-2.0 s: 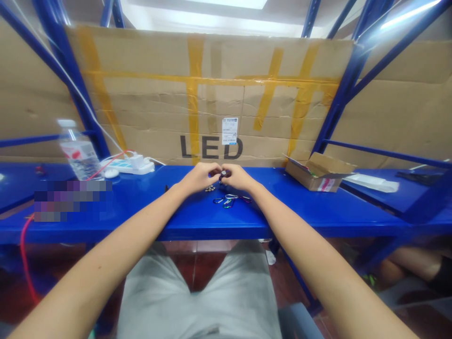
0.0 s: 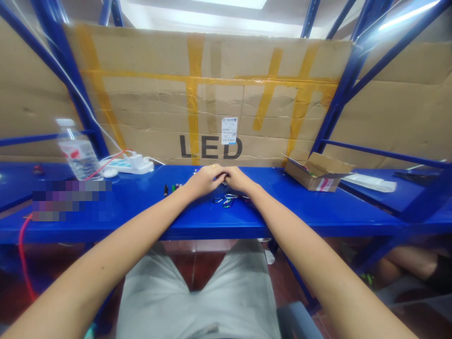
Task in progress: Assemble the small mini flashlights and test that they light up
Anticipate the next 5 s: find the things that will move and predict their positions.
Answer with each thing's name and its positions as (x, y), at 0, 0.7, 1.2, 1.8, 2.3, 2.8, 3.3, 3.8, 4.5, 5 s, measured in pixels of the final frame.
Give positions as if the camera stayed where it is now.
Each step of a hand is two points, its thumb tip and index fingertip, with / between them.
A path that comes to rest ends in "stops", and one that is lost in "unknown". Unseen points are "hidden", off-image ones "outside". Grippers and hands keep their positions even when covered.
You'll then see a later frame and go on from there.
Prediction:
left hand: (224, 175)/(227, 175) (223, 176)/(228, 175) (220, 177)/(228, 175) (209, 164)/(213, 164) (199, 177)/(203, 178) (201, 183)/(197, 184) (198, 185)/(199, 185) (199, 181)/(204, 178) (219, 173)/(222, 173) (218, 175)/(221, 175)
right hand: (226, 178)/(212, 178) (227, 177)/(217, 178) (226, 178)/(223, 180) (220, 173)/(217, 171) (217, 182)/(216, 178) (220, 189)/(215, 187) (217, 185)/(215, 181) (219, 187)/(217, 184) (223, 176)/(218, 175) (223, 177)/(219, 176)

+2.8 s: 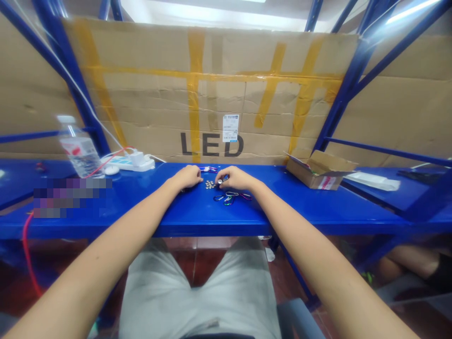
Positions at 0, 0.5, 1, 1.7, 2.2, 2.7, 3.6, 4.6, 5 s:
purple mini flashlight body: (220, 181) (219, 175) (219, 176) (223, 170) (223, 170) (221, 169) (219, 175) stops
left hand: (202, 181)/(198, 181) (199, 182)/(200, 183) (200, 178)/(204, 176) (220, 170)/(223, 170) (219, 173)/(222, 173) (200, 172)/(204, 173) (197, 182)/(199, 180) (218, 173)/(218, 173) (219, 172)/(217, 171)
right hand: (221, 187)/(216, 185) (217, 183)/(216, 179) (220, 185)/(218, 182) (224, 174)/(218, 172) (224, 174)/(220, 173) (221, 174)/(219, 171) (220, 182)/(217, 179) (219, 181)/(217, 181) (218, 176)/(217, 177)

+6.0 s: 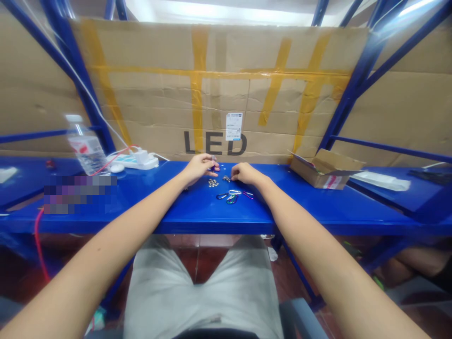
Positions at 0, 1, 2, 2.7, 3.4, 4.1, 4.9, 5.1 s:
purple mini flashlight body: (214, 164) (221, 166) stops
flashlight end cap with chain: (232, 178) (225, 166) stops
left hand: (216, 162)/(216, 161) (220, 164)/(218, 172) (223, 170)/(224, 175) (225, 170)/(224, 174) (224, 169)/(226, 167) (225, 166)/(227, 163) (222, 163)/(221, 174) (223, 167)/(220, 175)
right hand: (233, 179)/(232, 179) (227, 167)/(225, 168) (229, 175)/(232, 172) (230, 171)/(232, 168) (228, 171)/(234, 168) (228, 165)/(236, 163) (230, 166)/(229, 168) (230, 168)/(229, 170)

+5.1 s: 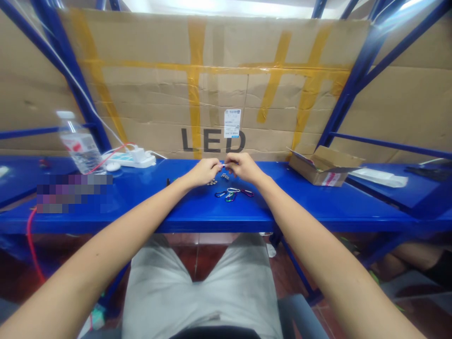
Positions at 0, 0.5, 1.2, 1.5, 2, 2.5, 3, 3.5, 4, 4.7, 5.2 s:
purple mini flashlight body: (221, 165) (222, 166) (225, 167) (226, 166) (216, 165) (213, 161) (213, 163) (215, 167) (214, 173) stops
flashlight end cap with chain: (225, 165) (227, 166) (229, 167) (229, 167) (222, 165) (218, 161) (219, 163) (221, 168) (219, 175) stops
purple carabiner clip: (247, 192) (247, 192) (247, 192) (247, 192) (247, 191) (243, 174) (233, 174) (227, 174) stops
left hand: (222, 165)/(218, 173) (222, 167)/(222, 170) (220, 168)/(224, 173) (218, 168)/(224, 173) (220, 166)/(219, 168) (218, 164)/(218, 165) (216, 164)/(219, 163) (217, 171)/(221, 169) (213, 175)/(219, 173) (220, 176)/(224, 178) (218, 174)/(222, 174)
right hand: (229, 166)/(228, 168) (223, 167)/(229, 166) (233, 171)/(234, 165) (233, 173)/(233, 166) (241, 189)/(245, 184) (240, 182)/(241, 177) (231, 175)/(228, 169) (226, 175)/(226, 172) (226, 177)/(226, 179) (230, 177)/(221, 180) (229, 175)/(224, 176)

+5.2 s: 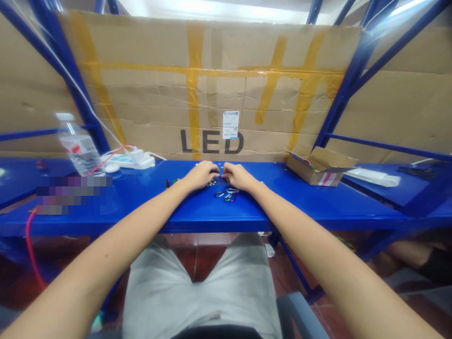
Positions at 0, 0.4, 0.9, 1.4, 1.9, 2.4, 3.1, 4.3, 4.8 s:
flashlight end cap with chain: (220, 175) (220, 166) (223, 167) hidden hidden hidden hidden hidden hidden
left hand: (218, 174)/(221, 175) (217, 166)/(216, 162) (221, 163)/(215, 164) (199, 142)/(216, 152) (201, 146)/(218, 153) stops
right hand: (228, 176)/(223, 177) (228, 166)/(228, 169) (220, 169)/(219, 169) (219, 168)/(218, 169) stops

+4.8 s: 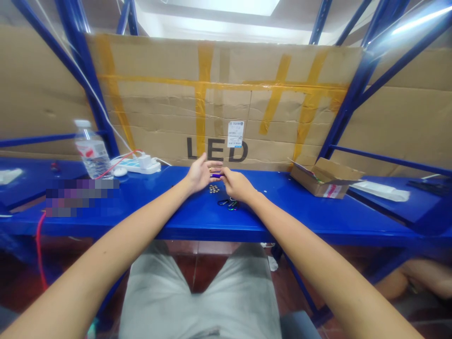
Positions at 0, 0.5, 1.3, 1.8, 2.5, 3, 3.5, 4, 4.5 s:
purple mini flashlight body: (217, 175) (216, 176) (217, 175) (217, 177) (222, 172) (216, 172) (208, 175) stops
flashlight end cap with chain: hidden hidden hidden hidden (226, 172) (222, 173) (212, 175) stops
purple carabiner clip: hidden hidden hidden hidden hidden (228, 173) (218, 174) stops
left hand: (205, 153)/(223, 162) (206, 153)/(222, 165) (206, 151)/(222, 164) (205, 152)/(221, 163) (223, 170)/(221, 169) (213, 174)/(213, 171) (204, 179)/(204, 175) (202, 176)/(202, 174) (186, 196)/(191, 185)

